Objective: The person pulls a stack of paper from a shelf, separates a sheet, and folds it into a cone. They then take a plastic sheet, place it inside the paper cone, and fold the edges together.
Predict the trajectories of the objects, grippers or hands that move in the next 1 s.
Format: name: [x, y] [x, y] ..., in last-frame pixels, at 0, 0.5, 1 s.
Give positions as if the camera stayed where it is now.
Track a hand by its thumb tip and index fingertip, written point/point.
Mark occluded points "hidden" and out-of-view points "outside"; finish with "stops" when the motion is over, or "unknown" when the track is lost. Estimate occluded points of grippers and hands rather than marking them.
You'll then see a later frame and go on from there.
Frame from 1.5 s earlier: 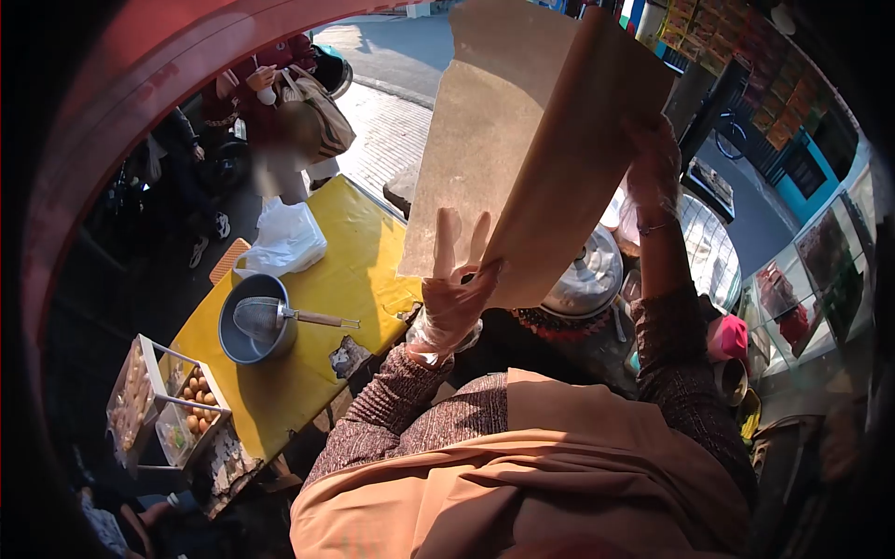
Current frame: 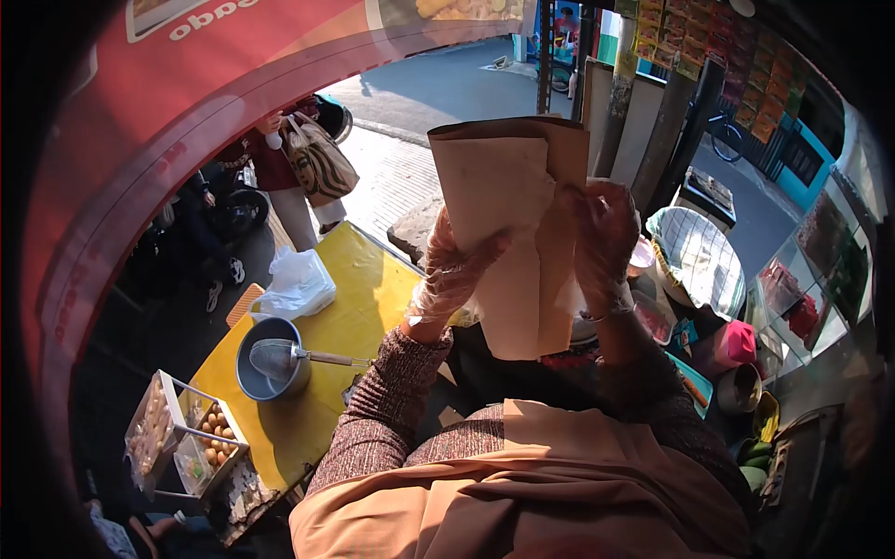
left hand: [507, 237]/[491, 196] [511, 247]/[495, 205] [515, 253]/[505, 218]

